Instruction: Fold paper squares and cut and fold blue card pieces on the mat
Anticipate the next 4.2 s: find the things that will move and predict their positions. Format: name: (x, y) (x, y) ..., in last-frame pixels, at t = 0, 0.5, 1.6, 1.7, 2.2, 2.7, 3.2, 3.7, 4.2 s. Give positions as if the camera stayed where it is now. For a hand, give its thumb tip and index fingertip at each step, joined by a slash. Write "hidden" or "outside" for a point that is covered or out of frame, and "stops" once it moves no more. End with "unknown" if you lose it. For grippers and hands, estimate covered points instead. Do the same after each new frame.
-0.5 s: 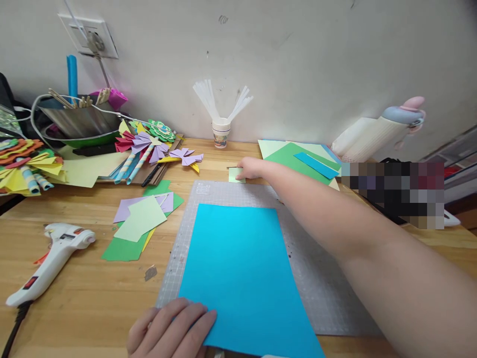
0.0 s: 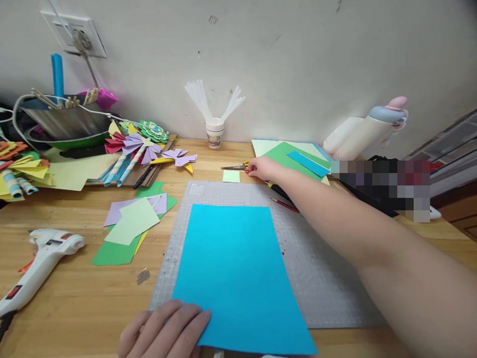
large blue card sheet: hidden (236, 268) (229, 284) (237, 280) (230, 252) (227, 248) (224, 251) (225, 254) (226, 254)
red and black pencil: (285, 205) (274, 202) (346, 285) (351, 282) (295, 215) (299, 219) (299, 221) (291, 217) (291, 220)
right hand: (247, 174)/(246, 170) (284, 208)/(277, 207) (325, 321)/(319, 282) (302, 273)/(320, 274) (257, 225)/(255, 204) (256, 226)/(260, 212) (250, 226)/(257, 212) (252, 230)/(267, 220) (254, 229)/(269, 223)

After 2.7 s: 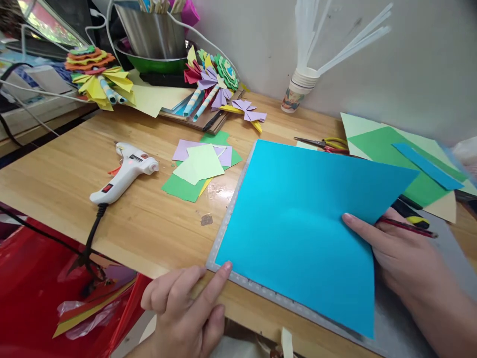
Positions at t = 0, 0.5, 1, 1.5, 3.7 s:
red and black pencil: (406, 227) (411, 229) (390, 220) (384, 223) (381, 218)
left hand: (219, 296)/(229, 270) (218, 302)/(225, 271) (217, 288)/(231, 267) (218, 285)/(232, 268) (238, 252)/(249, 230)
right hand: (346, 213)/(350, 198) (341, 210)/(344, 197) (334, 216)/(356, 211) (334, 216)/(357, 215) (356, 198)/(360, 213)

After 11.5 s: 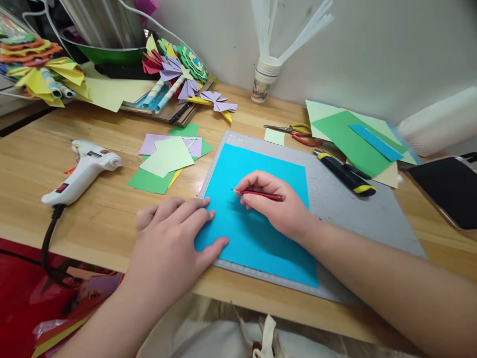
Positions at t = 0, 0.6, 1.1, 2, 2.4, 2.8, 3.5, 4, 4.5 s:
red and black pencil: (259, 194) (370, 182) (341, 181) (332, 194) (331, 195) stops
left hand: (221, 235)/(212, 220) (223, 239)/(212, 216) (222, 238)/(213, 217) (189, 274)/(206, 249) (189, 288)/(202, 257) (188, 287)/(202, 255) (188, 286)/(201, 256) (189, 286)/(201, 255) (197, 283)/(206, 254)
right hand: (242, 194)/(238, 192) (365, 182)/(369, 176) (326, 179)/(334, 174) (302, 194)/(316, 186) (300, 195)/(316, 188) stops

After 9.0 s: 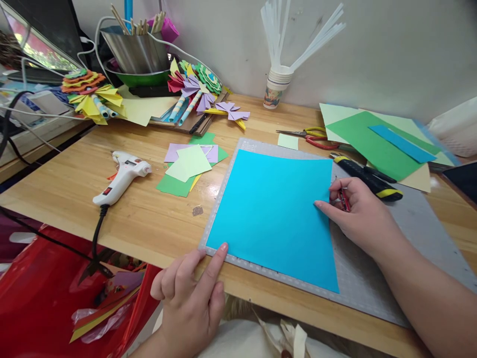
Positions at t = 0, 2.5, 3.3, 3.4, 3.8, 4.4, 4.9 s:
red and black pencil: (344, 199) (394, 187) (354, 187) (353, 186) (349, 187) (349, 190) (364, 219)
left hand: (214, 277)/(226, 250) (222, 269)/(231, 248) (225, 269)/(233, 248) (224, 271)/(232, 246) (237, 285)/(243, 250) (245, 289)/(254, 256) (236, 273)/(256, 263)
right hand: (316, 201)/(328, 192) (370, 180)/(368, 178) (319, 194)/(336, 185) (318, 195)/(333, 187) (317, 197)/(332, 189) (315, 198)/(331, 189) (337, 210)/(311, 207)

